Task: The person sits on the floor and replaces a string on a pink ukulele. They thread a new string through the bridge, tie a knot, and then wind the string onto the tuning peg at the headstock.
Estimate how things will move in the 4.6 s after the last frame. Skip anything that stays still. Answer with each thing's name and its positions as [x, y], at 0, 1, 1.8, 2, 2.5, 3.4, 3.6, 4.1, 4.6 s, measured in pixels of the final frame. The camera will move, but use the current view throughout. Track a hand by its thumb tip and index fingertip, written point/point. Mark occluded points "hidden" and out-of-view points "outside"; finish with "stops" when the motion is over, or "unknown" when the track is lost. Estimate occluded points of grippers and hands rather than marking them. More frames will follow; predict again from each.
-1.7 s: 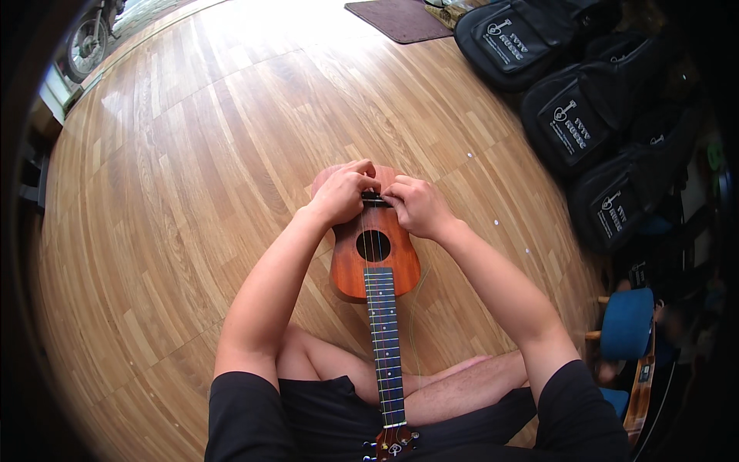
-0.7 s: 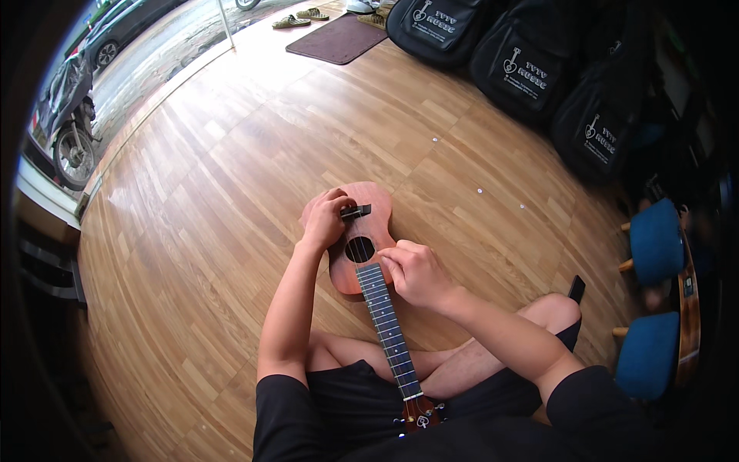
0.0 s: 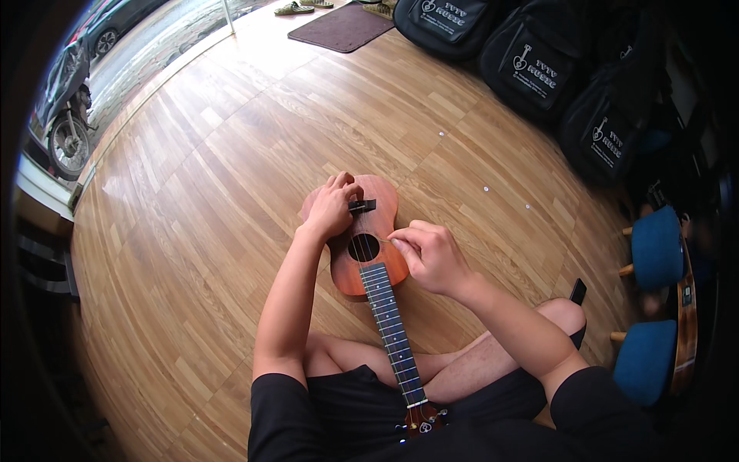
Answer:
pink wooden ukulele: [374, 270] [372, 278] [375, 278] [374, 278] [376, 278] [377, 281] [376, 279] [382, 286] [396, 318]
green ukulele string: [394, 243] [409, 286] [402, 287] [403, 289] [404, 290] [412, 292] [392, 249] [398, 312] [429, 402]
left hand: [342, 209]/[358, 198] [346, 206]/[359, 199] [343, 201]/[354, 201] [344, 205]/[356, 201] [343, 208]/[358, 199] [348, 206]/[357, 204] [338, 199]/[348, 194] [365, 321]/[374, 312] [407, 404]/[410, 399]
right hand: [401, 241]/[397, 239] [361, 210]/[366, 201] [366, 200]/[364, 200] [367, 201]/[364, 200] [367, 200]/[366, 199] [379, 213]/[376, 213] [388, 230]/[386, 229] [403, 314]/[395, 309] [444, 413]/[433, 405]

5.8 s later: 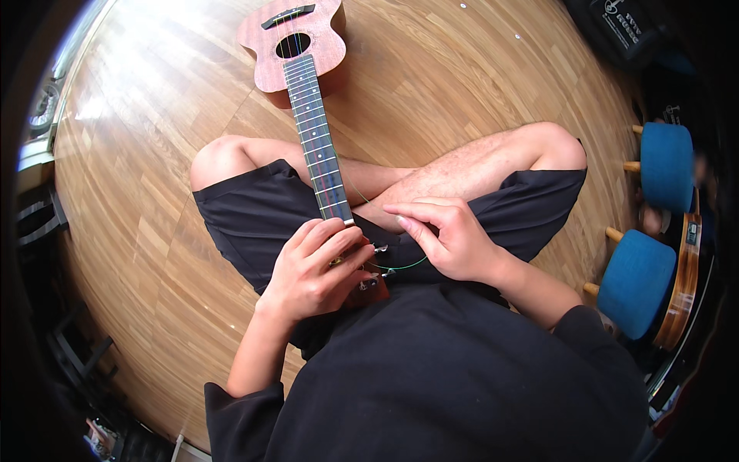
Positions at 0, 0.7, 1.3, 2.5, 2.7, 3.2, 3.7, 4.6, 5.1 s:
green ukulele string: [382, 210] [416, 219] [411, 227] [376, 252] [381, 247] [374, 233] [362, 220] [351, 210] [354, 215]
left hand: [363, 274]/[371, 249] [365, 271]/[372, 249] [364, 257]/[371, 247] [348, 245]/[319, 199] [341, 225]/[320, 182] [367, 236]/[348, 199] [368, 235]/[365, 212] [363, 230]/[358, 212] [367, 227]/[360, 212]
right hand: [404, 219]/[389, 205] [434, 197]/[423, 191] [417, 285]/[403, 266] [397, 268]/[380, 250] [395, 258]/[393, 245] [383, 231]/[383, 219] [366, 226]/[367, 213] [350, 219]/[352, 209] [362, 213]/[362, 203]

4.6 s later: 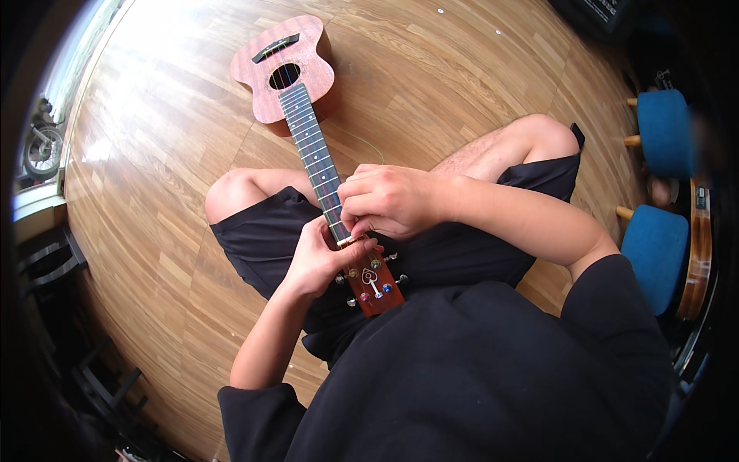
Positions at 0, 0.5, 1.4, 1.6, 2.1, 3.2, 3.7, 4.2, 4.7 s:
pink wooden ukulele: [303, 120] [301, 119] [302, 116] [297, 112] [292, 104] [287, 109] stops
green ukulele string: [358, 225] [362, 230] [360, 215] [360, 203] [364, 184] [364, 174] stops
left hand: [372, 243]/[366, 227] [375, 239]/[368, 226] [374, 241]/[364, 232] [371, 237]/[358, 231] [380, 216]/[359, 204] [379, 214]/[361, 201] [379, 216]/[361, 203] stops
right hand: [358, 234]/[359, 224] [369, 228]/[368, 218] [373, 218]/[367, 205] [388, 212]/[378, 191] [400, 226]/[406, 246] [397, 232]/[392, 231] [401, 237]/[407, 228] [403, 235]/[400, 224] [399, 240]/[403, 226]

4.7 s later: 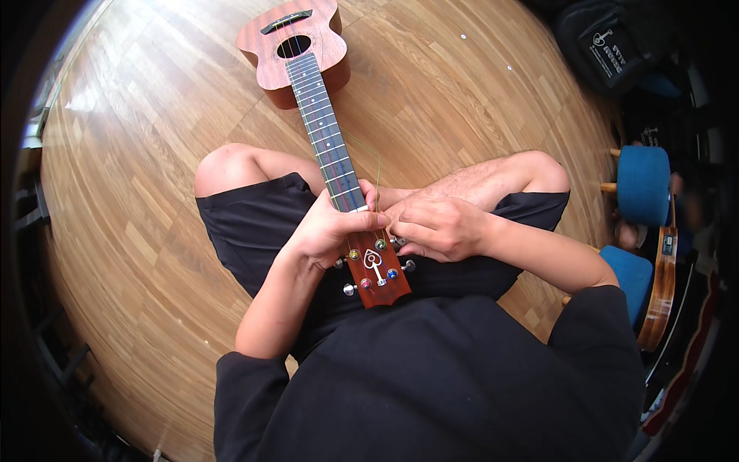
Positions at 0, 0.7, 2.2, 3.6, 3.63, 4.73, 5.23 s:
right hand: [399, 246]/[403, 234] [401, 247]/[404, 236] [404, 253]/[399, 237] [407, 249]/[406, 235] [406, 251]/[407, 236] [391, 245]/[400, 253] [395, 242]/[402, 261]

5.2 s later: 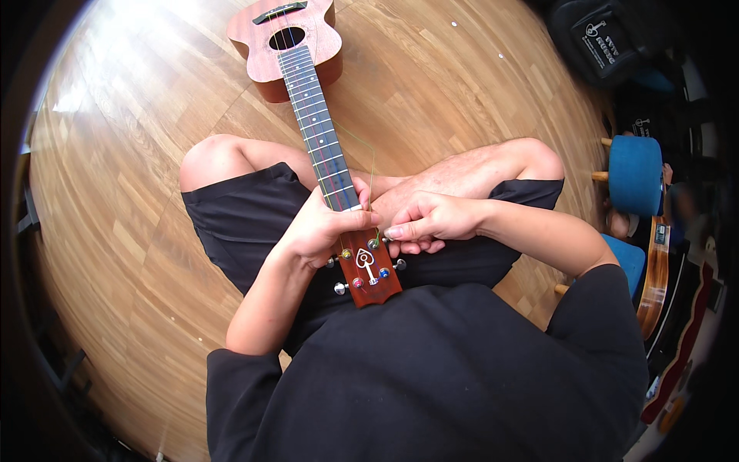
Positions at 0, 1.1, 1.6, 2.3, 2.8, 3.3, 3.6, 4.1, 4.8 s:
green ukulele string: [372, 173] [368, 179] [362, 176] stops
right hand: [389, 233]/[396, 252] [395, 244]/[392, 235] [388, 236]/[388, 240] [383, 221]/[385, 246] [385, 237]/[378, 241] [385, 239]/[382, 230] [385, 235]/[385, 242] [379, 230]/[375, 230] [383, 236]/[380, 243]

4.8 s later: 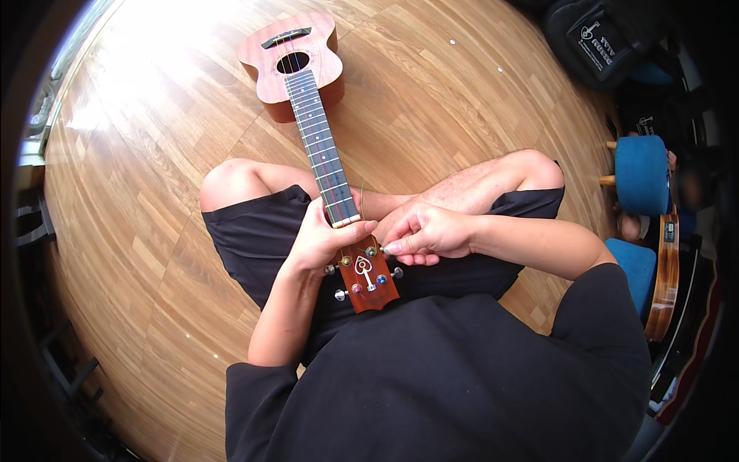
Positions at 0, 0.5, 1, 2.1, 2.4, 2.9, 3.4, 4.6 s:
green ukulele string: [361, 194] [362, 194] [362, 196] [370, 202] [374, 207] [375, 206] [363, 195] [360, 191]
left hand: [377, 223]/[354, 211] [375, 224]/[354, 211] [377, 225]/[356, 210] [383, 232]/[363, 209] [383, 238]/[367, 209] stops
right hand: [388, 249]/[386, 256] [383, 240]/[385, 253] [387, 249]/[385, 254] [397, 252]/[391, 243] [394, 254]/[391, 241] [389, 252]/[379, 240] [389, 251]/[388, 247] [391, 250]/[389, 250]

